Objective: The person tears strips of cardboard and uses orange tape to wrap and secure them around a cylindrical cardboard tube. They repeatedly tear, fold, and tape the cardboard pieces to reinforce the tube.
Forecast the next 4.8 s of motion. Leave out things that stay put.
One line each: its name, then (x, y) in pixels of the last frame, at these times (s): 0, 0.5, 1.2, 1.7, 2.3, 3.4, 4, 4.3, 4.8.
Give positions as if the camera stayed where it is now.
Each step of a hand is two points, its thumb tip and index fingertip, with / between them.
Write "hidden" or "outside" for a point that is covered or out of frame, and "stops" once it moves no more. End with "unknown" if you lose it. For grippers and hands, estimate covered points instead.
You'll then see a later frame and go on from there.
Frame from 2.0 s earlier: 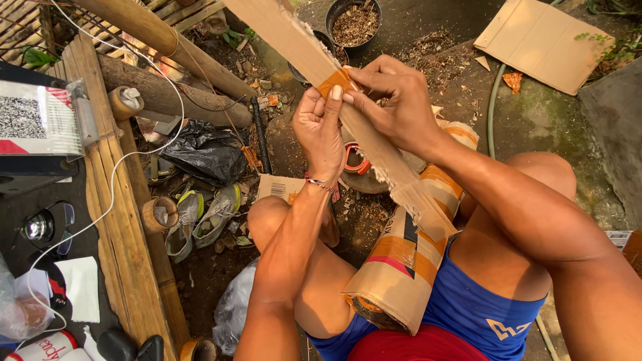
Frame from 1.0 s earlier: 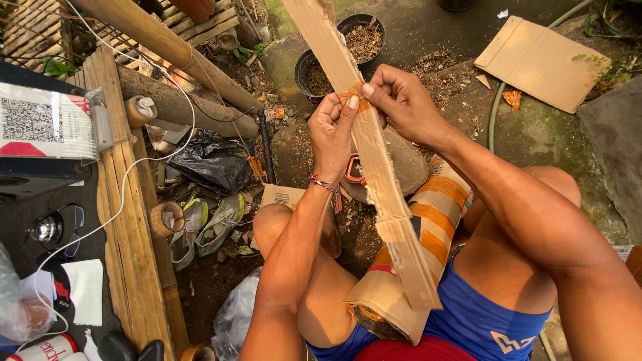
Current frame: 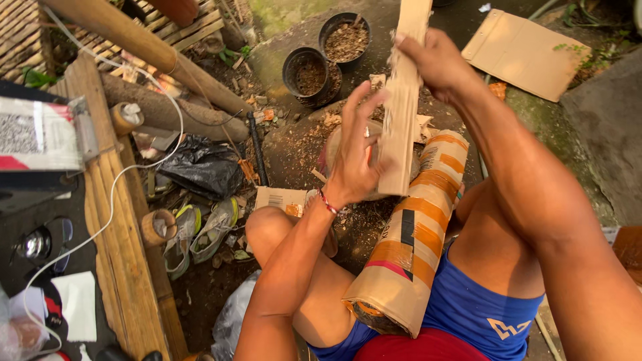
long torn cardboard strip with orange tape: (403, 90) (399, 69) (410, 109) (406, 96) (406, 92) (401, 79) (394, 83) (390, 95) (376, 79)
left hand: (393, 157)/(375, 94) (398, 139)/(408, 103) (421, 153)/(415, 143) (415, 144)/(406, 130) (413, 150)/(407, 139) (404, 143)/(409, 125) (388, 143)/(403, 122) (387, 142)/(397, 118) (387, 124)/(386, 108)
right hand: (396, 38)/(394, 51) (400, 51)/(388, 54) (406, 78)/(399, 82) (407, 66)/(396, 75) (406, 62)/(388, 71) (402, 61)/(372, 69) (393, 66)/(361, 78) (394, 67)/(361, 74) (386, 68)/(353, 82)

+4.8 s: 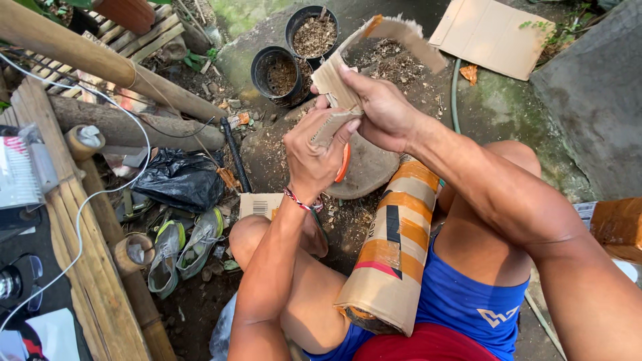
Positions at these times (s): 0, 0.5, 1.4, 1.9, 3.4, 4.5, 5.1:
long torn cardboard strip with orange tape: (339, 78) (338, 111) (357, 87) (356, 96) (334, 94) (354, 114) (347, 100)
left hand: (355, 124)/(352, 109) (346, 143)/(340, 126) (372, 157)/(373, 137) (362, 153)/(367, 128) (355, 143)/(355, 125) (346, 163)/(347, 150) (364, 152)/(365, 137)
right hand: (349, 66)/(318, 82) (350, 52)/(309, 87) (367, 55)/(329, 77) (367, 43)/(325, 65) (344, 65)/(309, 89) (359, 45)/(334, 73) (350, 61)/(329, 91)

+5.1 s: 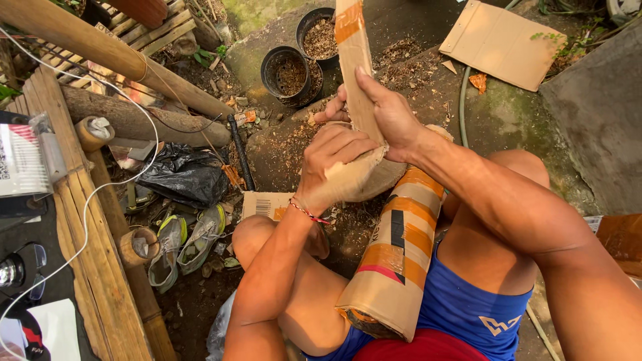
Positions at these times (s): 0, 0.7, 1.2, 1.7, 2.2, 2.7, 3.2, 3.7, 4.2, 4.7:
long torn cardboard strip with orange tape: (361, 105) (362, 135) (357, 151) (359, 161) (356, 160) (353, 146) (360, 151) (358, 150) (348, 149) (357, 165)
left hand: (376, 157)/(377, 143) (371, 155)/(368, 136) (364, 149)/(362, 131) (367, 161)/(369, 144) (365, 150)/(362, 135) (361, 149)/(357, 129) (367, 152)/(363, 135) (367, 142)/(357, 130) (363, 145)/(355, 137) (373, 148)/(374, 137)
right hand: (365, 67)/(343, 96) (363, 69)/(337, 101) (356, 76)/(325, 109) (371, 61)/(337, 98) (365, 66)/(338, 103) (364, 67)/(328, 104) (367, 63)/(339, 103) (360, 76)/(330, 113) (374, 63)/(335, 99) (378, 53)/(338, 92)

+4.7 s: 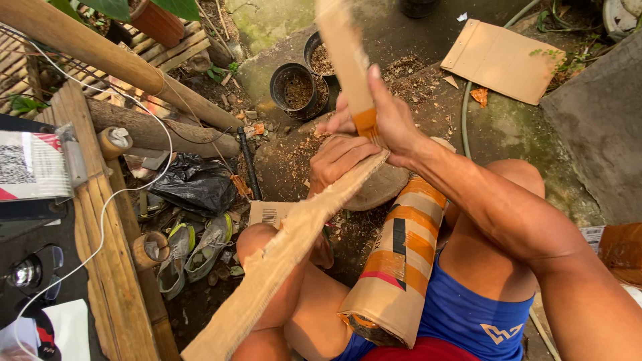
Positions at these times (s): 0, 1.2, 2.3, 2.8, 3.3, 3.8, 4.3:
long torn cardboard strip with orange tape: (359, 172) (340, 174) (343, 167) (330, 164) (363, 180) (361, 183) (358, 187)
left hand: (374, 156)/(374, 145) (364, 147)/(353, 134) (367, 146)/(358, 137) (356, 142)/(350, 133) (371, 168)/(368, 150) (375, 170)/(371, 153) (367, 167)/(367, 149)
right hand: (378, 69)/(341, 104) (360, 83)/(338, 113) (357, 97)/(338, 126) (353, 95)/(329, 129) (376, 69)/(341, 102) (359, 83)/(331, 118) (360, 89)/(332, 128)

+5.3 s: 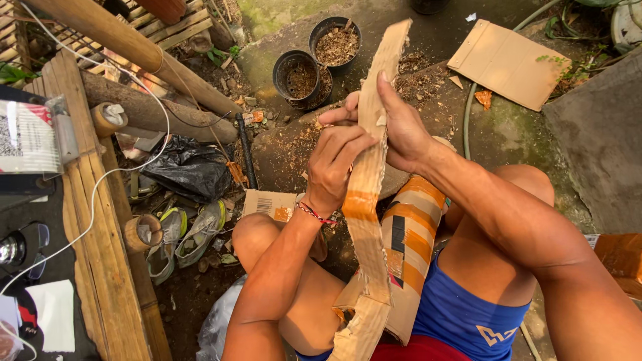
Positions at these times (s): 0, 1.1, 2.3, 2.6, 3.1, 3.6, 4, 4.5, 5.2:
long torn cardboard strip with orange tape: (361, 201) (352, 196) (348, 200) (359, 199) (451, 214) (246, 68) (305, 87) (296, 91) (315, 78)
left hand: (373, 156)/(371, 139) (386, 162)/(387, 148) (371, 155)/(371, 140) (366, 152)/(376, 134) (335, 146)/(330, 119) (267, 107)/(267, 92) (313, 108)/(316, 90) (294, 101)/(317, 91) (259, 112)/(258, 104)
right hand: (382, 74)/(347, 109) (398, 60)/(363, 96) (373, 87)/(345, 128) (395, 63)/(350, 82) (348, 146)/(368, 163) (453, 24)/(448, 20) (334, 152)/(327, 130) (337, 156)/(326, 143) (378, 139)/(370, 111)

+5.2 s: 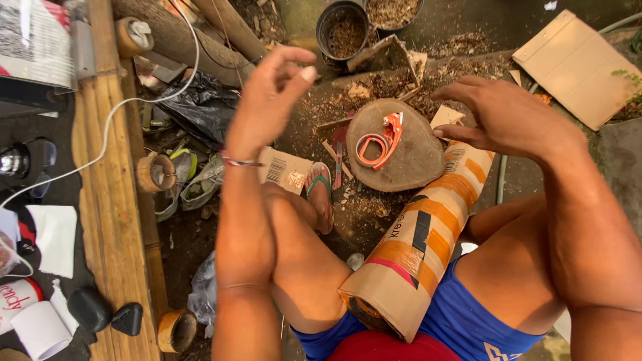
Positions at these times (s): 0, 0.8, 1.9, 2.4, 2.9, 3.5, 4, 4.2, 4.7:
long torn cardboard strip with orange tape: (386, 45) (411, 74) (426, 30) (342, 30) (345, 27) (345, 40) (340, 44) (352, 61) (339, 61)
left hand: (310, 73)/(309, 61) (329, 129)/(330, 125) (361, 31)/(418, 29) (326, 25)/outside (326, 27)/outside (332, 33)/(372, 3) (320, 32)/(364, 13) (315, 29)/(365, 14) (307, 31)/(359, 18)
right hand: (439, 134)/(435, 97) (435, 162)/(437, 121) (457, 92)/(466, 63) (386, 137)/(372, 114) (377, 124)/(371, 108) (383, 113)/(378, 97) (391, 125)/(369, 95) (388, 120)/(371, 99) (367, 131)/(361, 103)

